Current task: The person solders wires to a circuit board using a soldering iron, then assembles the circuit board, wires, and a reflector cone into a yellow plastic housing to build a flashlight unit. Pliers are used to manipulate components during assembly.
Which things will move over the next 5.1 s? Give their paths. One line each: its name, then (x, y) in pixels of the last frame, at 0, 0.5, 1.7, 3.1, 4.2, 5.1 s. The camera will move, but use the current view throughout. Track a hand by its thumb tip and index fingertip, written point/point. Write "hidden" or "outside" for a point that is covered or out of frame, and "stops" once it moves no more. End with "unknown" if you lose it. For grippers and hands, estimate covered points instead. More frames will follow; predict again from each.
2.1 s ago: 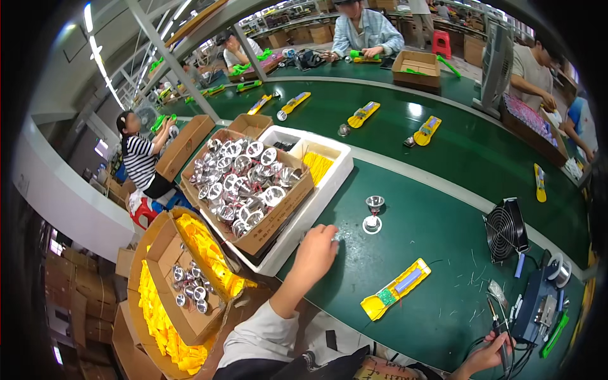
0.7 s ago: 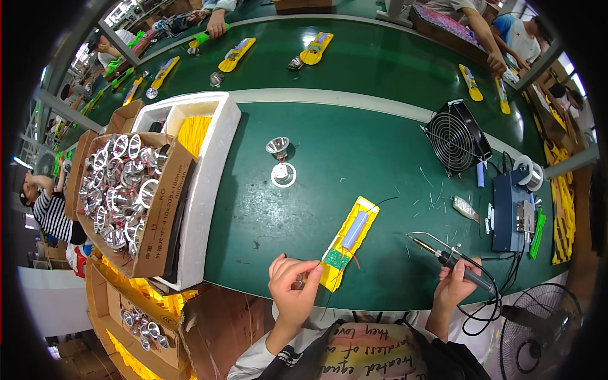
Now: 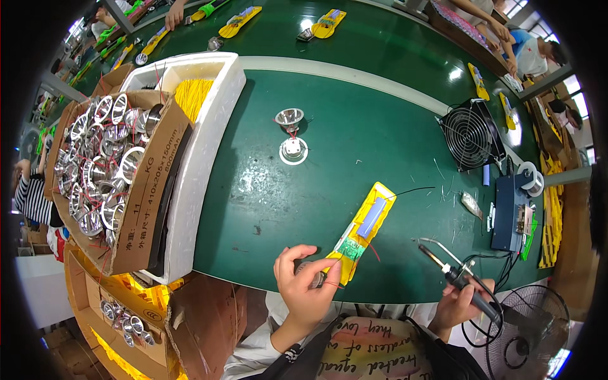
soldering iron with solder feed tube: (460, 281) (414, 288) (412, 286) (457, 277) (453, 291) (416, 288)
left hand: (333, 266)/(329, 263) (338, 265)/(335, 262) (339, 267)/(338, 264) (334, 260)/(333, 258) (335, 272)/(335, 269) (343, 270)/(343, 267)
right hand: (471, 286)/(471, 282) (409, 294)/(424, 284) (411, 288)/(422, 281) (465, 277)/(466, 280) (462, 300)/(468, 293) (411, 294)/(428, 286)

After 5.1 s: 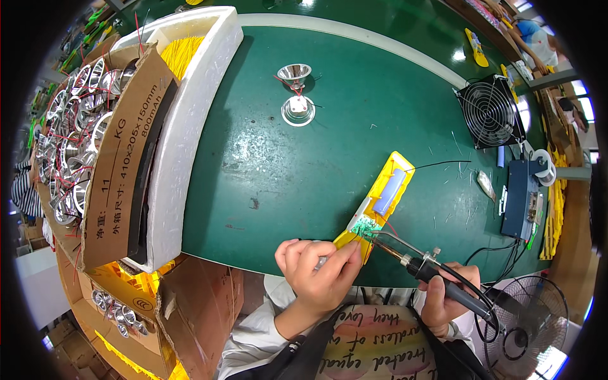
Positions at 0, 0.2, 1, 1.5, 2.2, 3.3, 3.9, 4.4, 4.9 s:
soldering iron with solder feed tube: (432, 274) (435, 274) (450, 277) (457, 274) (489, 235) (492, 230) (496, 243) (492, 252) (484, 253)
yellow flashlight housing with battery and circuit board: (378, 206) (379, 206) (377, 206) (368, 203) (353, 53) outside stops
yellow flashlight housing with battery and circuit board: (476, 47) (476, 47) (476, 47) (476, 47) (476, 47) (442, 63) (399, 211) stops
silver reflector cone with wires: (322, 262) (323, 262) hidden hidden hidden (355, 3) stops
silver reflector cone with wires: (294, 77) (294, 77) (294, 77) (294, 77) (294, 77) (294, 77) (294, 77) (322, 57) (325, 122)
left hand: (352, 250)/(352, 247) (352, 250)/(352, 247) (351, 249)/(351, 246) (344, 245)/(343, 243) (366, 71)/(351, 50) (411, 56)/(408, 58) (364, 207)/(365, 195) (332, 71)/(337, 60) (356, 153)/(357, 150)
right hand: (428, 280)/(445, 271) (431, 278)/(446, 272) (459, 285)/(464, 274) (465, 284)/(471, 275) (494, 238)/(494, 240) (494, 229)/(490, 230) (503, 249)/(499, 250) (498, 256)/(494, 256) (493, 255)/(490, 260)

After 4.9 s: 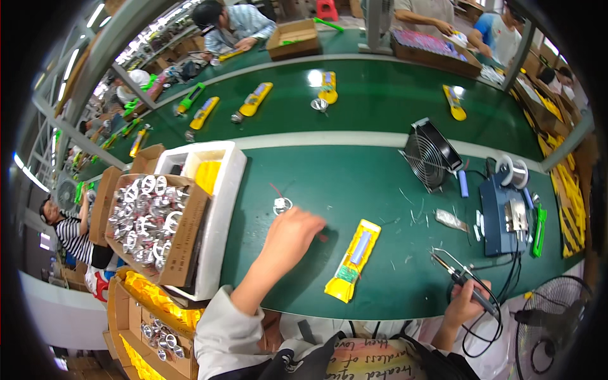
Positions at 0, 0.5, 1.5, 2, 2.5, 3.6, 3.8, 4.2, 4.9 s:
soldering iron with solder feed tube: (462, 279) (452, 284) (394, 307) (396, 303) (397, 303) (425, 309) (432, 301) (449, 285) (446, 275)
yellow flashlight housing with battery and circuit board: (353, 260) (353, 260) (360, 262) (361, 262) (363, 262) (367, 262) (363, 262) (361, 257) (349, 265)
silver reflector cone with wires: (315, 208) (318, 294) (313, 283) stops
left hand: (317, 228)/(319, 226) (330, 302)/(330, 299) (345, 294)/(341, 291) (343, 296)/(342, 291) (345, 298)/(341, 290) (344, 294)/(341, 288) (339, 294)/(338, 289) (360, 278)/(347, 256) (335, 288)/(334, 271)
right hand: (471, 279)/(471, 284) (460, 283)/(464, 286) (391, 315)/(407, 309) (395, 306)/(409, 302) (397, 306)/(410, 302) (426, 314)/(439, 309) (439, 307)/(449, 304) (460, 286)/(464, 289) (455, 276)/(458, 277)

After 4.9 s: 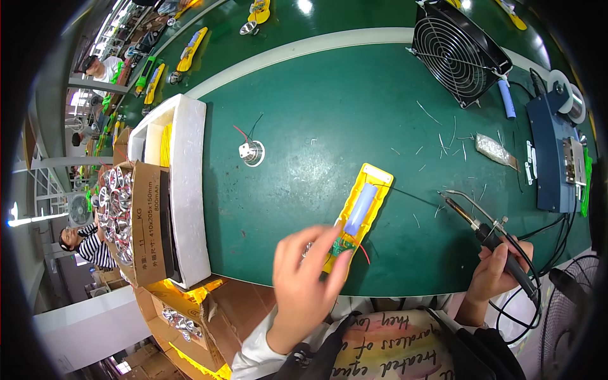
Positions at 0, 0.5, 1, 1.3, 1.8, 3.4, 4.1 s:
soldering iron with solder feed tube: (491, 238) (491, 240) (491, 243) (495, 240) (448, 313) (421, 297) (420, 298)
yellow flashlight housing with battery and circuit board: (356, 218) (354, 224) (357, 225) (363, 225) (377, 226) hidden (383, 222)
left hand: (336, 258)/(330, 236) (327, 295)/(335, 291) (323, 269)/(322, 267) (332, 268)/(331, 266) (345, 270)/(339, 270) unknown
right hand: (504, 245)/(506, 244) (505, 246)/(507, 242) (504, 247)/(506, 243) (508, 245)/(511, 242) (448, 337)/(476, 318) (415, 317)/(454, 297) (417, 319)/(455, 298)

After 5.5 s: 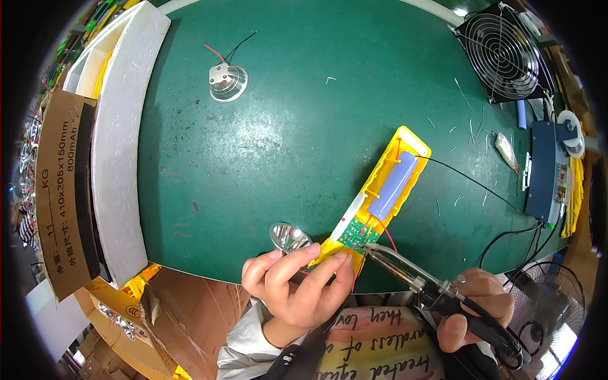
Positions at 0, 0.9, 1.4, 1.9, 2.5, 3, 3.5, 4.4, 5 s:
soldering iron with solder feed tube: (443, 299) (439, 299) (460, 295) (499, 277) (521, 233) (522, 234) (517, 242) (495, 247) (492, 248)
yellow flashlight housing with battery and circuit board: (378, 199) (377, 200) (378, 196) (367, 187) outside outside stops
yellow flashlight housing with battery and circuit board: outside outside outside outside outside outside (352, 167) (337, 164) (337, 164)
silver reflector cone with wires: (291, 238) (292, 240) (293, 232) hidden hidden outside stops
silver reflector cone with wires: (226, 82) (226, 82) (226, 82) (226, 82) (226, 82) (226, 82) (226, 82) (190, 259) hidden
left hand: (334, 261)/(338, 262) (336, 260)/(339, 263) (334, 255)/(336, 257) (365, 233)/(341, 191) outside outside (322, 242)/(296, 225) (180, 269)/(175, 270) (290, 256)/(288, 252)
right hand: (440, 329)/(469, 300) (433, 330)/(467, 299) (460, 322)/(487, 297) (512, 293)/(508, 276) (536, 241)/(514, 237) (538, 241)/(523, 240) (523, 258)/(524, 252) (512, 255)/(507, 253) (506, 252)/(504, 252)

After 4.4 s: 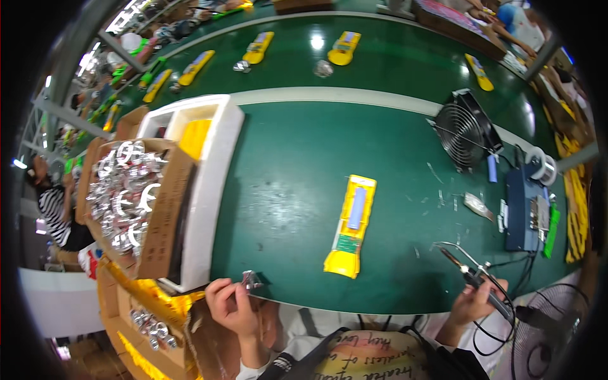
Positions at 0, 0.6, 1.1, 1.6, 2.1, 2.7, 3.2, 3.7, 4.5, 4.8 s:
soldering iron with solder feed tube: (474, 279) (470, 280) (468, 281) (425, 312) (401, 281) (401, 281) (405, 282) (406, 281) (410, 286) (420, 304)
silver reflector cone with wires: (251, 280) hidden hidden (317, 275) (318, 272) (319, 270) (319, 271) (319, 270) (319, 271) (324, 266)
left hand: (240, 287)/(238, 285) (323, 281)/(322, 279) (346, 278)/(344, 274) (346, 271)/(342, 265) (350, 267)/(346, 263) (351, 267)/(346, 263) (350, 268)/(346, 264) (350, 267)/(346, 264) (350, 266)/(345, 264) (348, 263)/(344, 261)
right hand: (488, 282)/(488, 283) (481, 279)/(483, 282) (480, 282)/(482, 282) (424, 331)/(446, 315) (399, 290)/(409, 293) (399, 285)/(410, 293) (401, 289)/(412, 294) (403, 290)/(415, 294) (406, 296)/(422, 294) (413, 321)/(442, 306)

